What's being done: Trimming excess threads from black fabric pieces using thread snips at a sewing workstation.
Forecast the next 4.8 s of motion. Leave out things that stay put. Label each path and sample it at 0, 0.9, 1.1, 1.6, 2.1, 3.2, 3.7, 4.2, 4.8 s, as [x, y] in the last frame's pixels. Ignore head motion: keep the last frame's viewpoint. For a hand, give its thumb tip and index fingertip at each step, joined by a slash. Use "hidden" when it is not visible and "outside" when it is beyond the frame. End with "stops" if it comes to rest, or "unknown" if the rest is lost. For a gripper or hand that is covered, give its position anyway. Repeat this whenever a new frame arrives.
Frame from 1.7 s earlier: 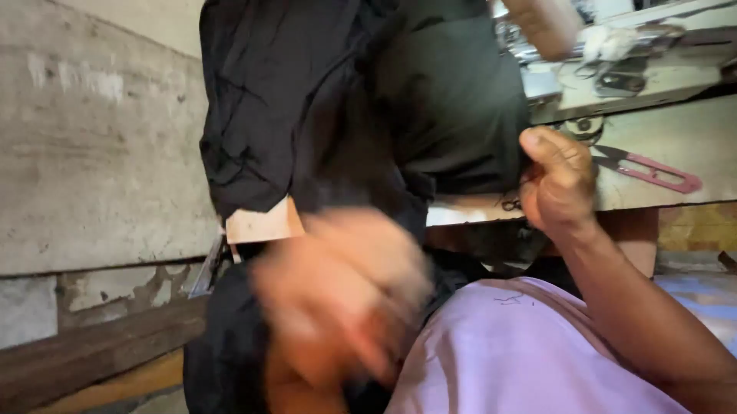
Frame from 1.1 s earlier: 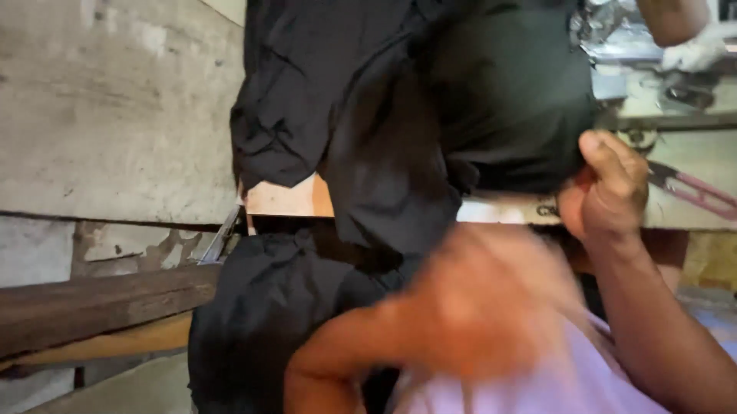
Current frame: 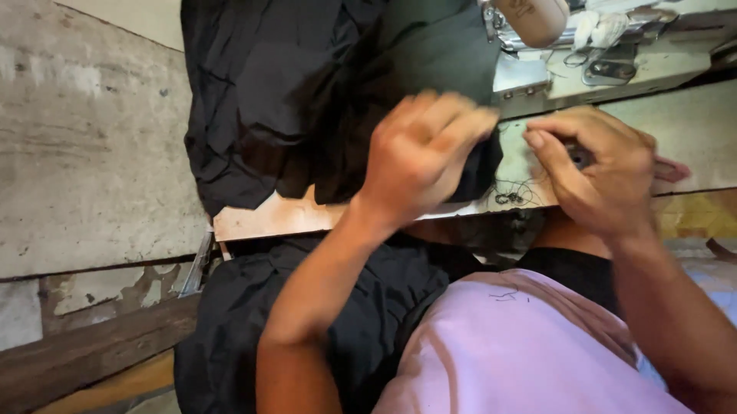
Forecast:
black fabric garment: [386, 92] [386, 92] [386, 92] [386, 92] [386, 92] [401, 104] [399, 108] [417, 106] [419, 114]
pink-handled thread snips: [666, 170] [625, 152] [546, 123] [630, 150] stops
left hand: [479, 121]/[490, 115] [457, 151]/[468, 140] [472, 156]/[488, 145] [508, 222]/[515, 212] [501, 265]/[487, 265] [475, 88]/[481, 91] [468, 113]/[500, 87] [447, 160]/[404, 116] [349, 102]/[353, 99]
right hand: [530, 129]/[530, 127] [626, 146]/[617, 139] [519, 128]/[529, 97] [591, 129]/[592, 134] [529, 122]/[509, 107] [505, 134]/[493, 118] [515, 178]/[550, 207] [513, 124]/[525, 163] [513, 178]/[539, 203]

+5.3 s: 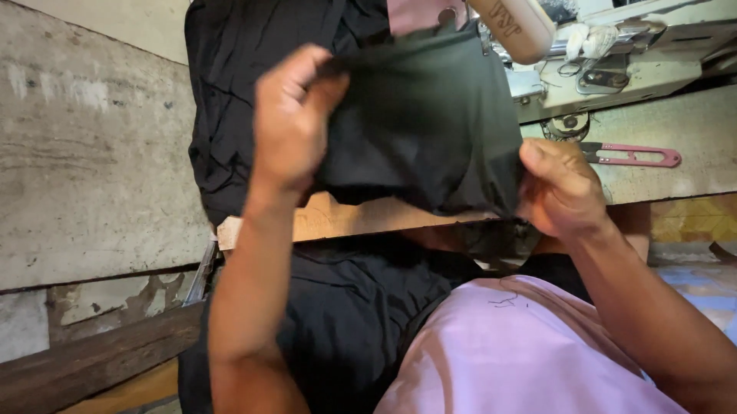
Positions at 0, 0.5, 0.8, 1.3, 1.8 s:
black fabric garment: [409, 121] [403, 108] [402, 104] [416, 128] [419, 134]
left hand: [348, 70]/[347, 88] outside/[293, 3] [442, 166]/[412, 138] [336, 118]/[340, 118] [345, 125]/[355, 125]
right hand: [525, 149]/[527, 183] [509, 147]/[529, 183] [518, 119]/[538, 155] [518, 159]/[504, 160] [525, 165]/[520, 192]

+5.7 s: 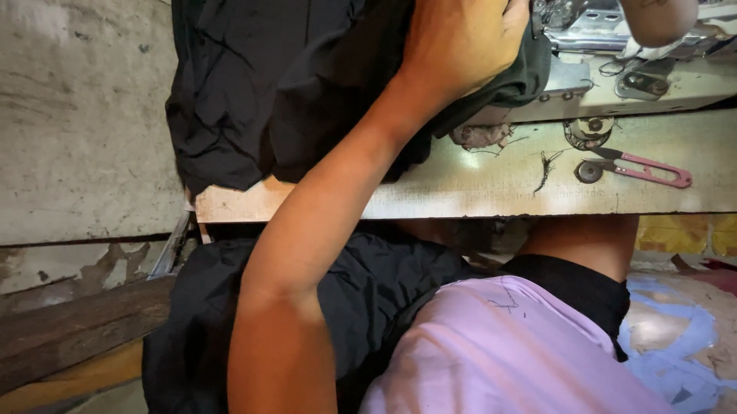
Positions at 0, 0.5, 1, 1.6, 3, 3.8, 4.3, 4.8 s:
black fabric garment: hidden hidden [389, 92] [371, 89] [384, 91] [388, 94] [369, 106] [382, 133]
pink-handled thread snips: [639, 168] [639, 168] [639, 168] [594, 103] [562, 125] [538, 119] [587, 141] [626, 178]

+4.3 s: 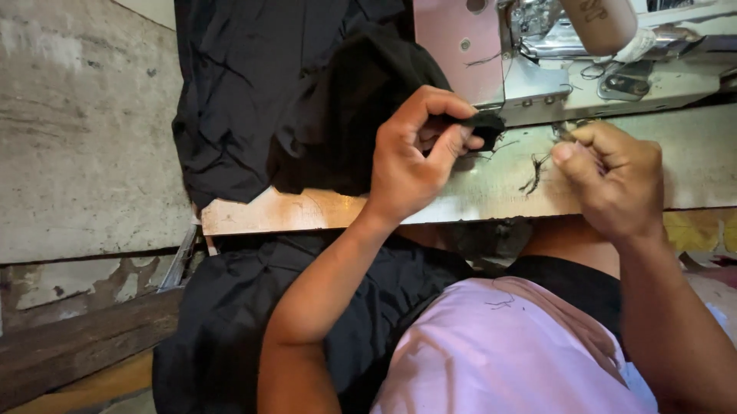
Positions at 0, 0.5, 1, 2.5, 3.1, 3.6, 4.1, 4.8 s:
black fabric garment: [357, 115] [363, 144] [340, 190] [358, 196] [350, 202] [400, 153] [417, 135] [403, 178]
pink-handled thread snips: [572, 140] [597, 175] stops
left hand: [464, 127]/[469, 121] [479, 199]/[505, 207] [303, 313]/[289, 306] [289, 192]/[276, 164] [283, 170]/[298, 161] [416, 242]/[427, 226] [288, 203]/[296, 205] [333, 219]/[340, 219]
right hand: [560, 146]/[560, 158] [516, 208]/[528, 164] [397, 301]/[408, 285] [502, 233]/[503, 225] [585, 132]/[578, 120] unknown

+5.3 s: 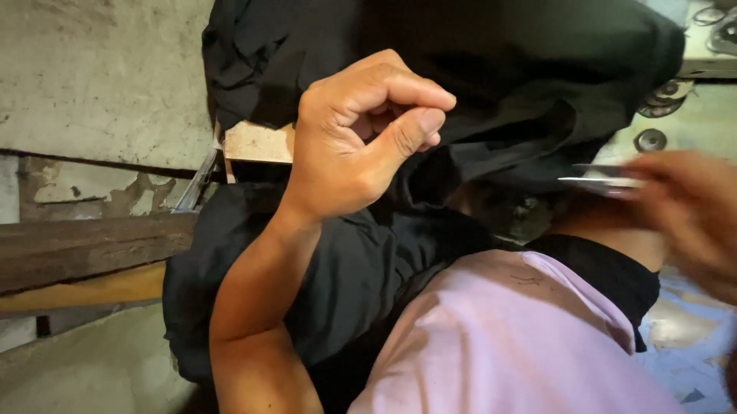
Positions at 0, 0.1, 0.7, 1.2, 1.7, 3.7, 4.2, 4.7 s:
black fabric garment: [495, 86] [495, 86] [495, 86] [495, 86] [470, 140] hidden [350, 40] [370, 59]
pink-handled thread snips: [622, 182] [568, 182] [690, 84] [730, 117] [709, 149] stops
left hand: [440, 108]/[448, 106] [443, 112]/[451, 111] [675, 357]/[715, 372] [569, 200]/[563, 166] [611, 152]/[584, 161] unknown
right hand: [642, 189]/[629, 169] [561, 204]/[552, 165] [709, 115]/[674, 160] [714, 121]/[722, 106] [497, 211]/[522, 131] [495, 144]/[499, 152] [495, 141]/[497, 151] [498, 141]/[503, 153]

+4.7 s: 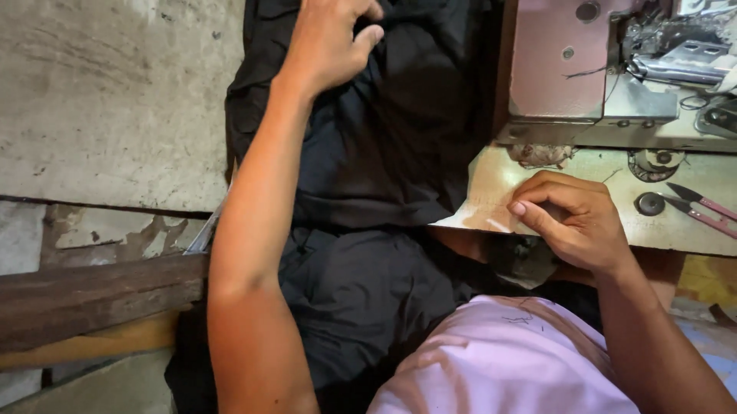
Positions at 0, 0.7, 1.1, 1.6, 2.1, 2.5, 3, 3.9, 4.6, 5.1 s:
black fabric garment: [386, 121] [406, 133] [417, 132] [430, 140] [394, 141] [389, 138] [392, 172] [388, 181] [469, 202] [489, 184]
left hand: [380, 31]/[378, 20] [390, 171]/[396, 171] [447, 172]/[450, 172] [478, 210]/[467, 208] [360, 174]/[373, 126] [343, 171]/[361, 176] [419, 327]/[433, 297] [357, 308]/[386, 267] [554, 167]/[515, 177] [534, 142]/[550, 126]
right hand: [512, 203]/[517, 214] [517, 208]/[517, 217] [558, 186]/[553, 204] [521, 207]/[520, 140] [508, 170]/[500, 150] outside/[675, 76] [460, 182]/[446, 146] [477, 204]/[465, 201] [579, 197]/[569, 183] [624, 142]/[598, 118]

